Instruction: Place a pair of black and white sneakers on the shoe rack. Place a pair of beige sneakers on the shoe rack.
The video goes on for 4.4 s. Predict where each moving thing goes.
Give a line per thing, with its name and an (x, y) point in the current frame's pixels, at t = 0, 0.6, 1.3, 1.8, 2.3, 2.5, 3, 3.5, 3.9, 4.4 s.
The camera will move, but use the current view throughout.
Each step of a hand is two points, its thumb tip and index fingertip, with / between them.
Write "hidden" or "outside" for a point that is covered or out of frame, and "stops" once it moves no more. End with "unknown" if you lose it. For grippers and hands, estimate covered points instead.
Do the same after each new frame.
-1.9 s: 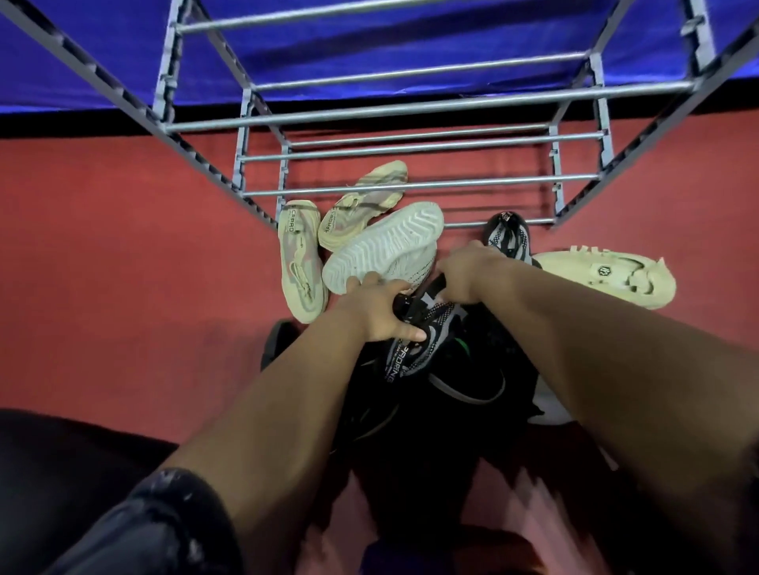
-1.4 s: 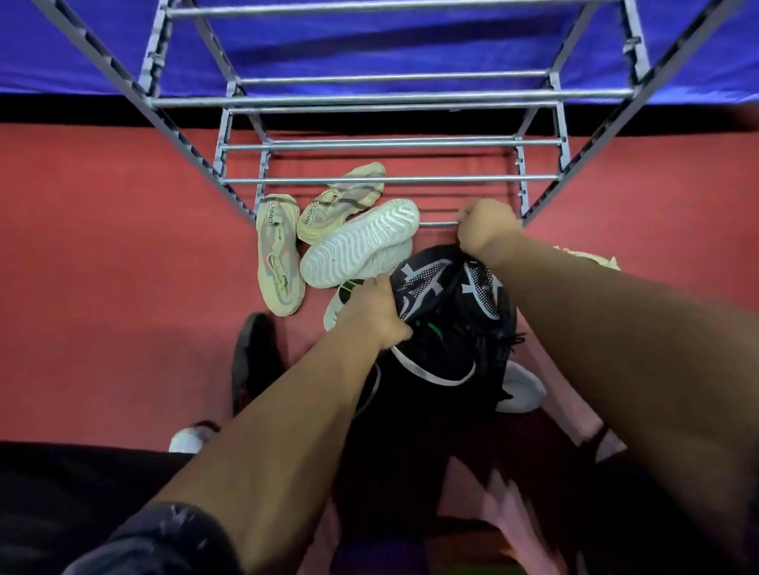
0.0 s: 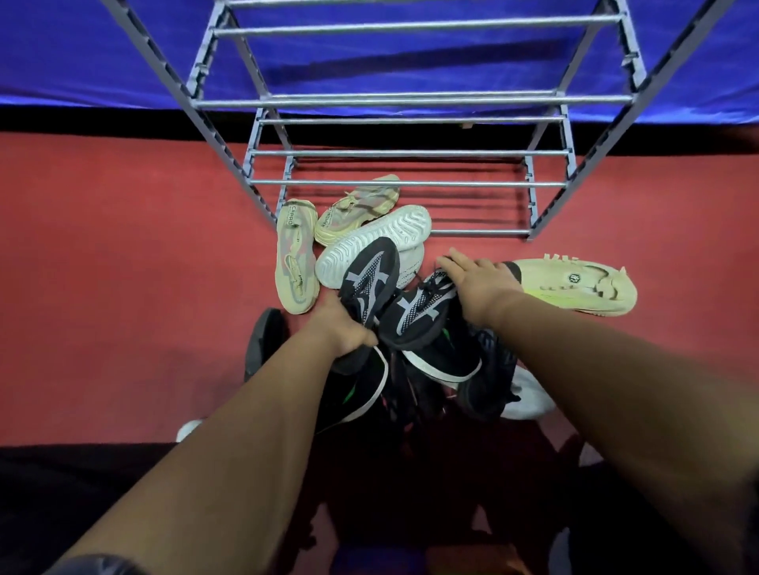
black and white patterned sneaker: (365, 296) (376, 274) (456, 193) (457, 179) (457, 182) (457, 181) (462, 182) stops
black and white patterned sneaker: (429, 306) (456, 275) (503, 204) (501, 179) (499, 177) (499, 182) (502, 184) (505, 182) (506, 189) (506, 189)
white sneaker with ribbed white sole: (372, 239) (372, 239) (372, 239) (372, 239) (372, 239) (372, 239) (372, 239) (385, 229) (397, 244) (385, 281)
left hand: (378, 341)/(338, 290) (385, 320)/(362, 309) (470, 235)/(438, 226) (456, 233)/(460, 203) (467, 236)/(458, 203) (469, 230)/(459, 204) (445, 216)/(456, 206) (410, 242)/(383, 219) (401, 261)/(411, 240) (350, 301)/(329, 305)
right hand: (472, 307)/(443, 254) (503, 290)/(502, 264) (489, 231)/(505, 249) (499, 232)/(510, 216) (506, 208)/(509, 205) (499, 218)/(503, 222) (502, 230)/(512, 216) (480, 239)/(484, 223) (404, 233)/(423, 242) (397, 321)/(424, 299)

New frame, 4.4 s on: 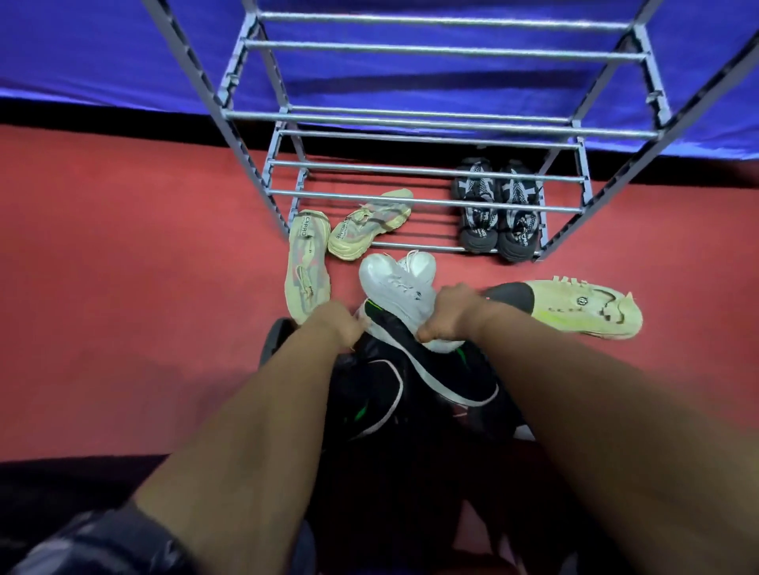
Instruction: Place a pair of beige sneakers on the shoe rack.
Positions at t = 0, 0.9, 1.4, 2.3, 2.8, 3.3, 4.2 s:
white sneaker with ribbed white sole: (406, 299) (458, 290) (443, 287) (452, 272) (423, 277) (442, 274) (452, 292)
white knit sneaker: (409, 275) (386, 296) (385, 299) (346, 272) (362, 286) stops
left hand: (366, 316)/(343, 318) (360, 334)/(353, 339) (380, 319)/(363, 325) (324, 306)/(329, 301) (341, 332)/(343, 329) (306, 309)/(294, 304) (330, 281)/(325, 292)
right hand: (414, 338)/(441, 317) (450, 331)/(484, 310) (445, 331)/(467, 301) (442, 293)/(467, 287) (416, 302)/(440, 292) (431, 296)/(467, 282) (347, 257)/(347, 217)

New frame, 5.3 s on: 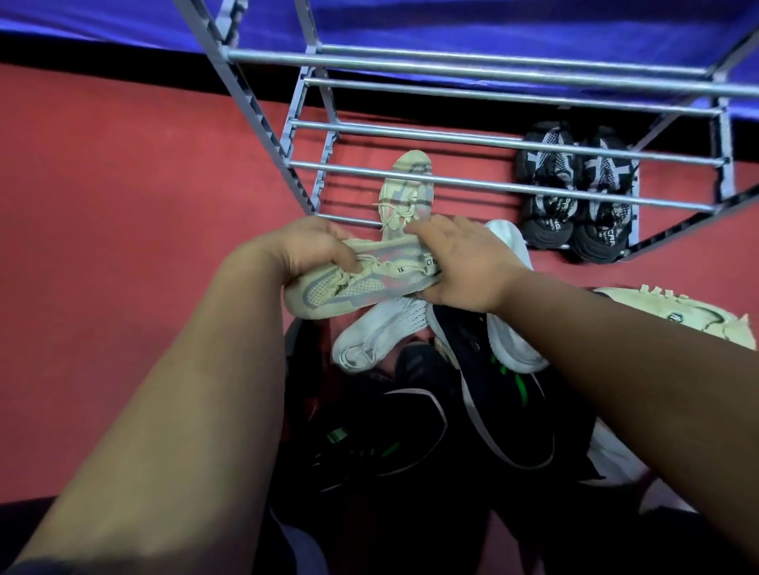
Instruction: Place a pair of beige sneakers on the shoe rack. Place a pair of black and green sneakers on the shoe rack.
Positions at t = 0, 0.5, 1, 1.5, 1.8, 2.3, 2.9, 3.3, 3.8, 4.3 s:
beige sneaker with pink and grey patches: (362, 277) (488, 219) (473, 202) (450, 163) (444, 172) (428, 168) (417, 170) stops
beige sneaker with pink and grey patches: (406, 202) (407, 210) (402, 198) (393, 162) (392, 162) (375, 157) (368, 159) (367, 166) stops
white sneaker with ribbed white sole: (512, 302) (512, 302) (512, 302) (512, 302) (512, 302) (512, 302) (512, 302) (525, 312) (544, 311) (470, 395)
left hand: (356, 274)/(360, 265) (412, 251)/(389, 250) (416, 245)/(399, 244) (397, 205)/(375, 218) (399, 210)/(372, 222) (384, 197)/(368, 212) (361, 220)/(343, 204) (395, 294)/(384, 285) (381, 354)/(359, 319) (439, 306)/(433, 302)
right hand: (418, 295)/(409, 230) (481, 245)/(519, 249) (466, 249)/(504, 217) (426, 208)/(452, 228) (425, 223)/(446, 219) (415, 216)/(435, 221) (422, 228)/(430, 205) (477, 256)/(484, 237) (504, 339)/(552, 316) (440, 364)/(436, 336)

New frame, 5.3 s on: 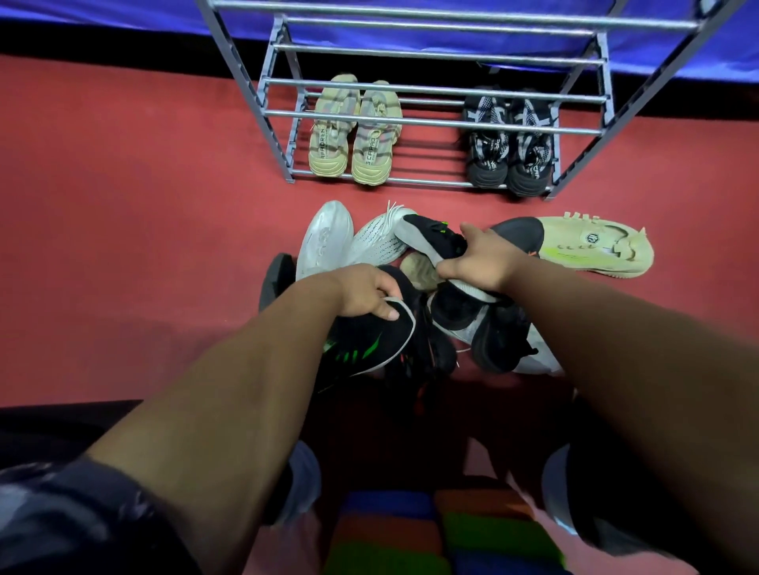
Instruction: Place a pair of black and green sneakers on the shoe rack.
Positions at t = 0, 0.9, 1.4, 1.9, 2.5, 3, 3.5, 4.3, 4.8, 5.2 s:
black and green sneaker: (362, 340) (429, 193) (365, 200) (376, 223) (378, 216) (396, 208) (480, 111) (470, 46) (471, 55) (477, 59)
black and green sneaker: (444, 253) (450, 264) (446, 260) (436, 250) (449, 237) (530, 155) (577, 95) (573, 59) (547, 64) (544, 62)
left hand: (395, 316)/(399, 308) (366, 174)/(370, 190) (337, 249)/(349, 240) (389, 280)/(336, 242) (372, 273)/(332, 224) (433, 235)/(383, 223) (496, 102)/(444, 118) (490, 91)/(440, 84) (494, 115)/(451, 99) (502, 118)/(453, 98)
right hand: (434, 270)/(459, 241) (443, 233)/(460, 162) (445, 229)/(455, 197) (420, 297)/(462, 257) (434, 271)/(469, 247) (538, 205)/(552, 183) (583, 155)/(607, 139) (558, 104)/(576, 98) (530, 126)/(572, 84) (522, 118)/(568, 85)

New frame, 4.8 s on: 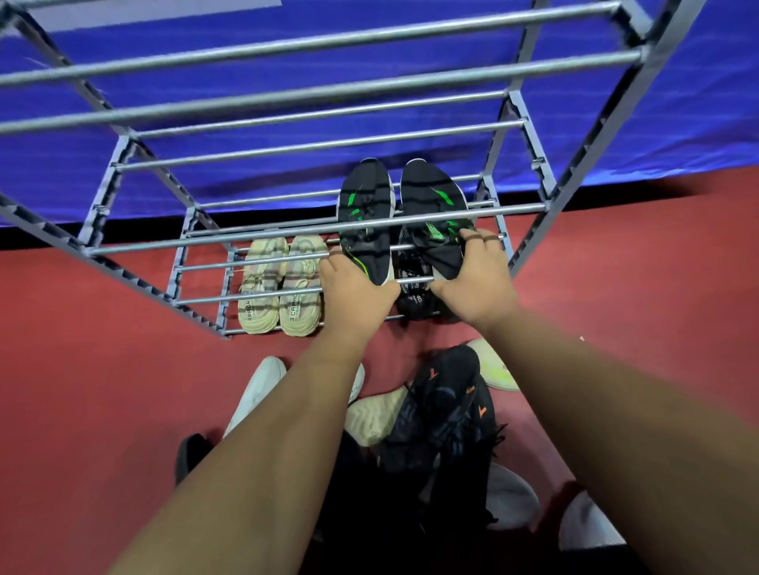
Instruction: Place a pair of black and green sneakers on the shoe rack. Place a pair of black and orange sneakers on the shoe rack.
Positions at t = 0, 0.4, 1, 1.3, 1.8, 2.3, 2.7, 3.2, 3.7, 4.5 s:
black sneaker with orange toe marks: (432, 403) (432, 403) (432, 403) (419, 425) (411, 420) (383, 409) (396, 416) (401, 403) (383, 429) (124, 380)
black sneaker with orange toe marks: (467, 448) (467, 448) (467, 448) (467, 448) (467, 448) (467, 448) (463, 435) (465, 428) (471, 417) (267, 348)
black sneaker with red heel stripe: (350, 498) (350, 498) (350, 498) (350, 498) (352, 488) (350, 470) stops
left hand: (394, 277)/(353, 266) (400, 283)/(355, 263) (356, 421)/(351, 419) (353, 437)/(336, 413) (326, 448)/(323, 443) (335, 431)/(314, 426) (427, 445)/(384, 409) (436, 460)/(377, 402) (402, 444)/(389, 434) (173, 406)/(125, 370)
right hand: (432, 281)/(464, 234) (421, 276)/(459, 236) (432, 349)/(471, 291) (440, 413)/(455, 401) (432, 423)/(435, 422) (406, 408)/(412, 409) (445, 445)/(484, 423) (429, 495)/(482, 444) (440, 449)/(485, 421) (233, 407)/(296, 358)

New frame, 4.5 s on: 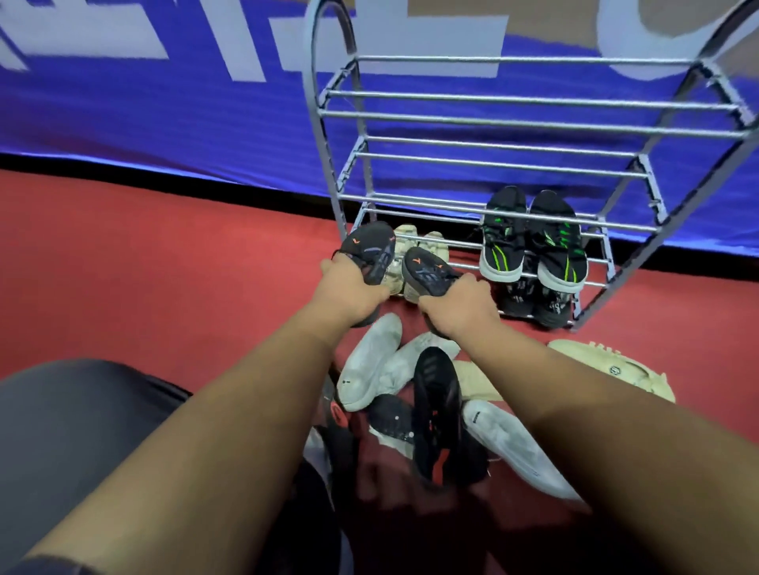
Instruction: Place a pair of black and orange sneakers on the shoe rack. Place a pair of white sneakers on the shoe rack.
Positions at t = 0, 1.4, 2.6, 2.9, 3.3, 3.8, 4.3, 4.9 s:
black sneaker with orange toe marks: (365, 263) (395, 208) (394, 229) stops
black sneaker with orange toe marks: (432, 280) (439, 210) (440, 233) stops
black sneaker with red heel stripe: (436, 415) (436, 415) (436, 415) (431, 413) (442, 403) (489, 363) (493, 374) (511, 383)
white knit sneaker with black tread: (397, 427) (397, 427) (397, 427) (400, 427) (408, 435) (431, 357) (430, 324) (428, 349)
left hand: (383, 288)/(354, 264) (404, 240)/(381, 223) (406, 400)/(407, 380) (395, 414)/(401, 386) (381, 419)/(394, 395) (401, 345)/(412, 332) (399, 318)/(404, 304) (406, 400)/(411, 392)
right hand: (418, 299)/(453, 289) (417, 248)/(449, 230) (461, 384)/(467, 368) (449, 395)/(460, 396) (465, 392)/(462, 401) (517, 351)/(509, 361) (512, 371)/(503, 375) (530, 378)/(524, 385)

